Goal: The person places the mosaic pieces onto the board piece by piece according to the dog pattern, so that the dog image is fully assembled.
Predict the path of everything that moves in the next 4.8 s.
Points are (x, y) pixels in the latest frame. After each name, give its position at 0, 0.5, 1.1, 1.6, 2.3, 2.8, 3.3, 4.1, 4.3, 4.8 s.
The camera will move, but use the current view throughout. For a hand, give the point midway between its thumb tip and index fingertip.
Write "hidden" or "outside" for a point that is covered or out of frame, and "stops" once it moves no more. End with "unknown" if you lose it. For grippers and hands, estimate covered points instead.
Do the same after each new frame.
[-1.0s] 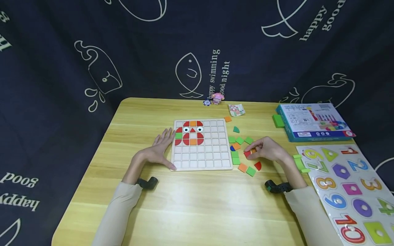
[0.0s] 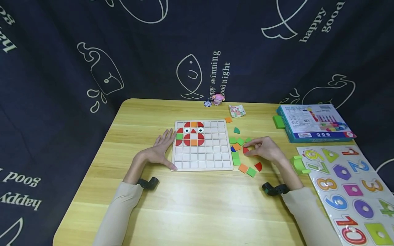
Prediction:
red quarter-circle tile: (246, 150) (243, 150) (228, 138) (207, 128) stops
green square tile: (248, 140) (248, 140) (248, 140) (248, 140) (248, 140) (248, 140) (248, 140) (209, 136) stops
right hand: (248, 151) (245, 151) (230, 139) (209, 130) (211, 131) (250, 139) (251, 141) (212, 136) (213, 136) (209, 137)

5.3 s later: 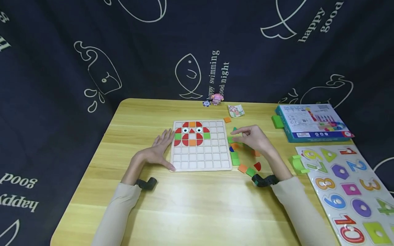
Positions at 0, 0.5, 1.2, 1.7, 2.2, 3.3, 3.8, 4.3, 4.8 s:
red quarter-circle tile: (257, 166) (257, 166) (254, 161) (249, 160) (245, 157) (213, 145) (208, 142) stops
right hand: (235, 137) (255, 157) (258, 163) (254, 161) (249, 158) (217, 146) (212, 142) (214, 142) (238, 139)

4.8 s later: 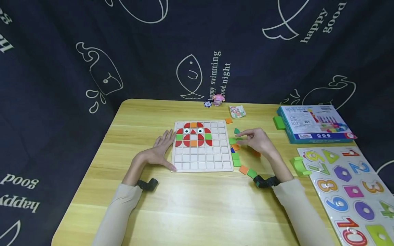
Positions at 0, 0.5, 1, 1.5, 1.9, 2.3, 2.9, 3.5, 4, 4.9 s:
green square tile: (233, 141) (233, 140) (239, 141) (238, 140) (229, 138) (198, 150) (194, 150) stops
green square tile: (239, 139) (239, 139) (239, 139) (239, 139) (239, 139) (239, 139) (239, 139) (243, 141) (245, 143) (208, 152)
right hand: (239, 140) (237, 140) (240, 141) (241, 141) (232, 139) (202, 150) (198, 151) (218, 142) (250, 144) (213, 153)

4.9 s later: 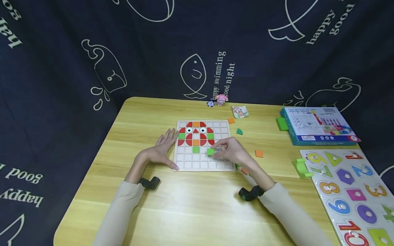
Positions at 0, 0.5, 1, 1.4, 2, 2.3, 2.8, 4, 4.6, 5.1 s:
green square tile: (211, 152) (198, 156) stops
green square tile: (238, 157) (238, 157) (238, 157) (238, 157) (238, 157) (238, 156) (242, 152) (197, 163) stops
right hand: (215, 153) (201, 157) (200, 158) (216, 150) (247, 151) (243, 156) (248, 153) (202, 166) (200, 167) (221, 151)

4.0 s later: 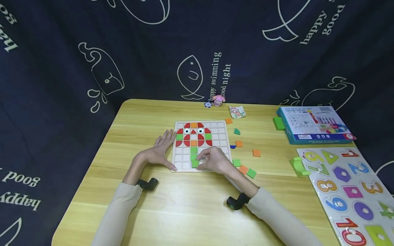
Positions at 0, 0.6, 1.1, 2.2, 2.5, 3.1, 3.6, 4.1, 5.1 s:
orange square tile: (239, 143) (239, 143) hidden (219, 146) (202, 149) stops
orange square tile: (229, 121) (229, 121) (229, 121) (229, 121) (229, 121) (229, 121) (229, 121) (230, 124) (223, 135)
right hand: (199, 166) (197, 167) (219, 151) (224, 147) (207, 151) (205, 150) (232, 122) (232, 126) (227, 137)

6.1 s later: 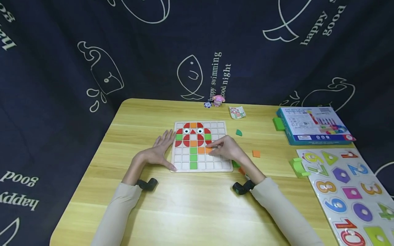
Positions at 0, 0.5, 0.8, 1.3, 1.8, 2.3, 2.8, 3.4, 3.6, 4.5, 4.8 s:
orange square tile: (256, 154) (256, 154) (256, 154) (255, 155) (238, 152) (202, 157) stops
orange square tile: (241, 171) (241, 171) (241, 171) (241, 171) (241, 171) (241, 171) (242, 170) (242, 169) (243, 169) (231, 158) (211, 158)
right hand: (211, 151) (234, 145) (254, 148) (258, 157) (241, 155) (205, 159) (206, 159) (245, 167) (246, 170) (236, 160) (217, 158)

